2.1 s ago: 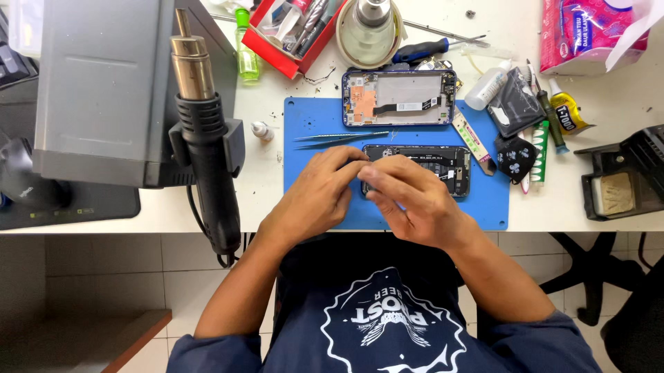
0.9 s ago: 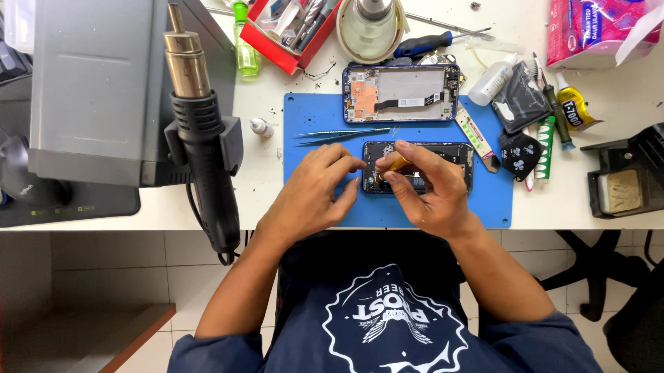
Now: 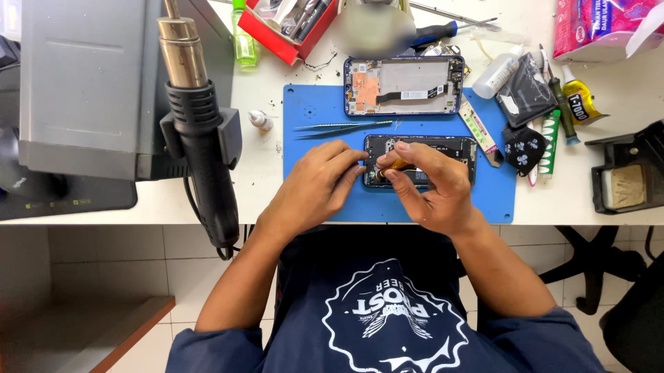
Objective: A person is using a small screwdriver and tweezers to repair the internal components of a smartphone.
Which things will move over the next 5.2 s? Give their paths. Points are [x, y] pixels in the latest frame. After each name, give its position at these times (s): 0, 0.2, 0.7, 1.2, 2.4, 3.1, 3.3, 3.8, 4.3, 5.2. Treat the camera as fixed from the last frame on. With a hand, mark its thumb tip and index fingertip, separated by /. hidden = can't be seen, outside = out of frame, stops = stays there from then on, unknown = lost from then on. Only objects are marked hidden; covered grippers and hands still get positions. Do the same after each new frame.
opened smartphone with battery and inner cover: [420, 163] [420, 163] [420, 163] [420, 163] [420, 163] [428, 158] [430, 159] [440, 148] [381, 123] [430, 144]
small gold screwdriver: [395, 163] [396, 162] [395, 163] [401, 159] [436, 147] [449, 133] [455, 133] [459, 127] [456, 138] [431, 149]
left hand: [361, 165]/[368, 161] [360, 166]/[368, 160] [362, 166]/[368, 159] [359, 163]/[368, 158] [355, 163]/[370, 153] [385, 192]/[389, 134] [385, 195]/[395, 131] [424, 196]/[398, 106] [311, 144]/[317, 61] [371, 75]/[424, 81]
right hand: [387, 170]/[394, 141] [388, 171]/[395, 140] [386, 171]/[390, 143] [390, 170]/[402, 139] [436, 144]/[454, 124] [461, 130]/[486, 137] [464, 131]/[482, 132] [474, 123]/[482, 113] [471, 131]/[477, 123] [468, 137]/[490, 109]

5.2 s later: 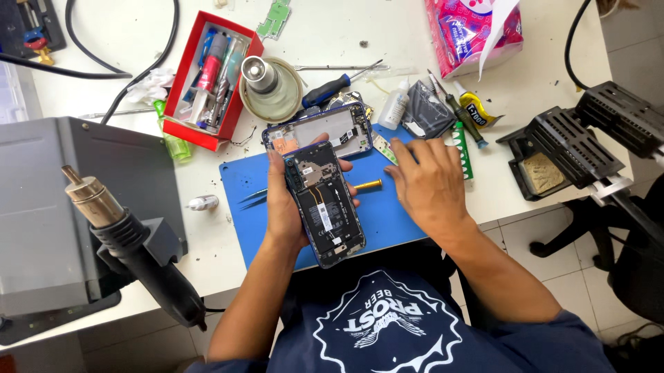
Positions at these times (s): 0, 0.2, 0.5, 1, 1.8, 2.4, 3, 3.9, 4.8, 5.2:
opened smartphone with battery and inner cover: [324, 204] [330, 206] [326, 207] [304, 206] [302, 206] [305, 206] [307, 207] [316, 211] [323, 228] [315, 231]
flat metal pry tool with label: [386, 150] [388, 153] [394, 156] [339, 176] [359, 174] [352, 199] [336, 218] [338, 221] [353, 225] [359, 221]
left hand: [269, 153]/[328, 136] [279, 153]/[339, 140] [278, 153]/[337, 142] [247, 153]/[307, 135] [248, 154]/[314, 132] [253, 156]/[315, 131] [251, 155]/[313, 131] [264, 155]/[321, 136] [284, 165]/[344, 156] [268, 163]/[341, 154]
right hand: [387, 167]/[394, 141] [393, 167]/[393, 137] [397, 165]/[395, 144] [321, 181]/[334, 173] [342, 175]/[343, 166] [329, 194]/[327, 196] [328, 210]/[320, 214] [332, 211]/[327, 216] [343, 211]/[340, 217] [346, 208]/[337, 209]

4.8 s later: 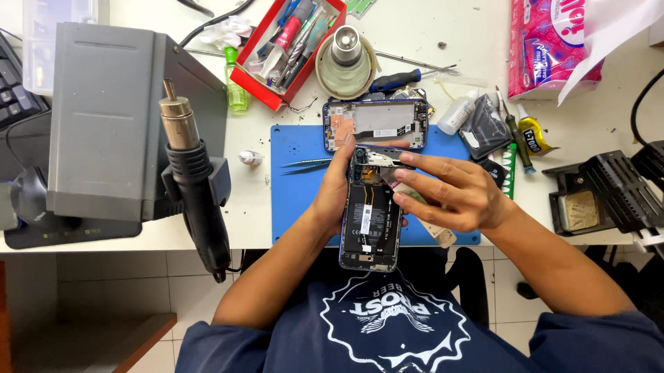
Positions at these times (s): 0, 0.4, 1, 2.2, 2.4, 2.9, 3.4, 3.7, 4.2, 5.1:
opened smartphone with battery and inner cover: [372, 209] [368, 210] [361, 208] [350, 182] [352, 185] [354, 185] [351, 185] [350, 186] [349, 187] [330, 189]
flat metal pry tool with label: [420, 209] [433, 205] [444, 173] [436, 136] [426, 135] [395, 156] [389, 159] [384, 156] [377, 153] [358, 163]
left hand: [349, 140]/[406, 146] [341, 133]/[407, 143] [336, 137]/[400, 166] [311, 126]/[374, 132] [314, 128]/[376, 131] [325, 128]/[361, 112] [331, 129]/[362, 107] [326, 129]/[356, 110] [324, 128]/[347, 111] [286, 168]/[321, 134]
right hand: [408, 195]/[400, 201] [415, 193]/[404, 192] [405, 165]/[403, 159] [438, 126]/[400, 119] [410, 132]/[398, 118] [378, 162]/[371, 158] [364, 168]/[365, 163] [363, 165]/[362, 162] [361, 165]/[363, 163] [341, 165]/[340, 161]

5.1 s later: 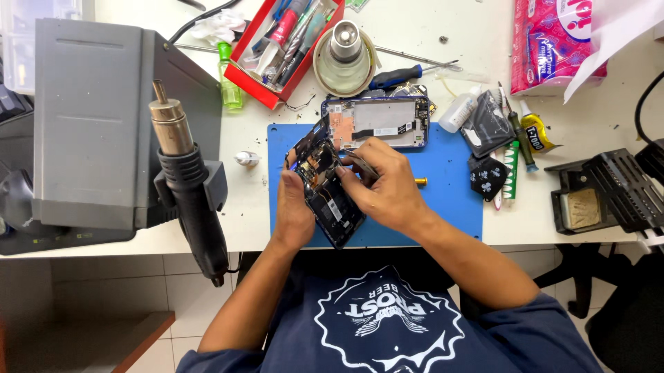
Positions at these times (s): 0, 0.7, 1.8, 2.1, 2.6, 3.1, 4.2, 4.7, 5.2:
opened smartphone with battery and inner cover: [331, 193] [343, 193] [339, 191] [342, 194] [341, 190] [346, 192] [348, 207] stops
flat metal pry tool with label: [359, 166] [375, 153] [371, 153] [375, 153] [381, 153] [370, 169] [411, 129] [403, 141] [397, 143]
left hand: [286, 173]/[321, 136] [305, 181]/[336, 133] [301, 189]/[330, 138] [315, 199]/[337, 143] [295, 175]/[324, 131] [291, 158]/[328, 123] [306, 146]/[355, 130] [316, 147]/[374, 143] [322, 147]/[378, 152]
right hand: [342, 168]/[341, 163] [363, 158]/[361, 162] [359, 162]/[356, 156] [358, 164]/[353, 160] [373, 162]/[357, 154] [353, 171]/[348, 161] [384, 147]/[384, 137] [381, 159]/[388, 150] [380, 155]/[387, 159]

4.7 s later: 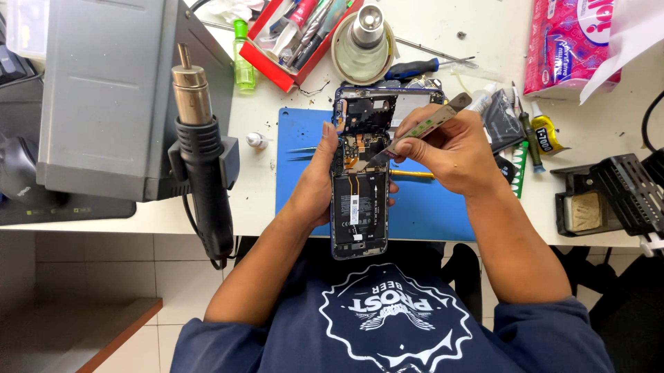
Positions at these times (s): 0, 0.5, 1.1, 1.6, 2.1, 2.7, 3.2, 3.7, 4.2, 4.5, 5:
opened smartphone with battery and inner cover: [360, 196] [360, 198] [360, 196] [362, 193] [345, 155] [344, 142] [347, 142] [351, 145] [345, 144] stops
flat metal pry tool with label: [419, 130] [412, 132] [415, 135] [414, 139] [454, 135] [443, 151] [417, 154] [399, 149] [389, 143] [380, 152] [390, 160]
left hand: [333, 129]/[388, 131] [338, 130]/[391, 141] [341, 135]/[383, 134] [341, 122]/[385, 122] [291, 109]/[342, 87] [272, 123]/[346, 86] [282, 127]/[346, 90] [302, 142]/[331, 95] [296, 138]/[315, 94] stops
right hand: [396, 147]/[403, 138] [395, 143]/[400, 148] [401, 135]/[401, 145] [391, 156]/[391, 157] [434, 140]/[418, 136] [420, 153]/[409, 145] [386, 170]/[393, 133] [362, 164]/[374, 122] [364, 159]/[370, 136] [361, 160]/[363, 142] [381, 160]/[376, 149]

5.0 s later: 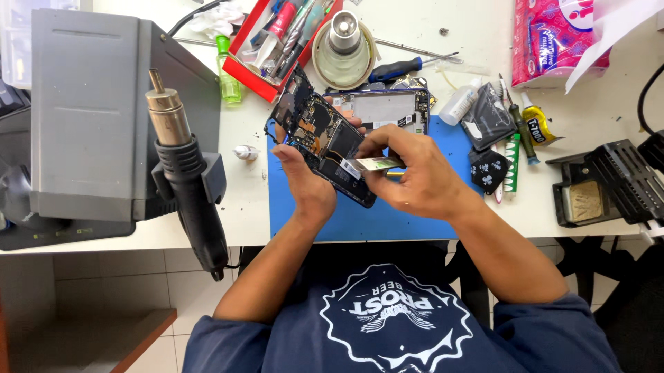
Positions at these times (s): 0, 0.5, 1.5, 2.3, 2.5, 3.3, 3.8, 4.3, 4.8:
opened smartphone with battery and inner cover: [332, 151] [332, 153] [380, 196] [385, 193] [381, 197] stops
small gold screwdriver: [395, 174] [395, 174] [395, 174] [395, 174] [395, 174] [371, 168] [409, 144] [451, 140] [484, 156]
flat metal pry tool with label: [376, 164] [365, 164] [406, 196] [399, 192] [395, 196] [393, 166] [418, 159] [393, 161] [383, 160]
left hand: [282, 147]/[303, 101] [285, 154]/[304, 110] [307, 188]/[300, 162] [321, 187]/[308, 160] [318, 189]/[311, 167] [346, 209]/[336, 182] [420, 197]/[408, 169] [367, 162]/[373, 155] [371, 159]/[368, 151]
right hand: [367, 165]/[360, 154] [350, 173]/[349, 157] [393, 227]/[393, 179] [396, 219]/[391, 179] [394, 221]/[388, 181] [401, 163]/[399, 151] [431, 155]/[419, 145] [451, 146]/[453, 128] [480, 164]/[474, 154]

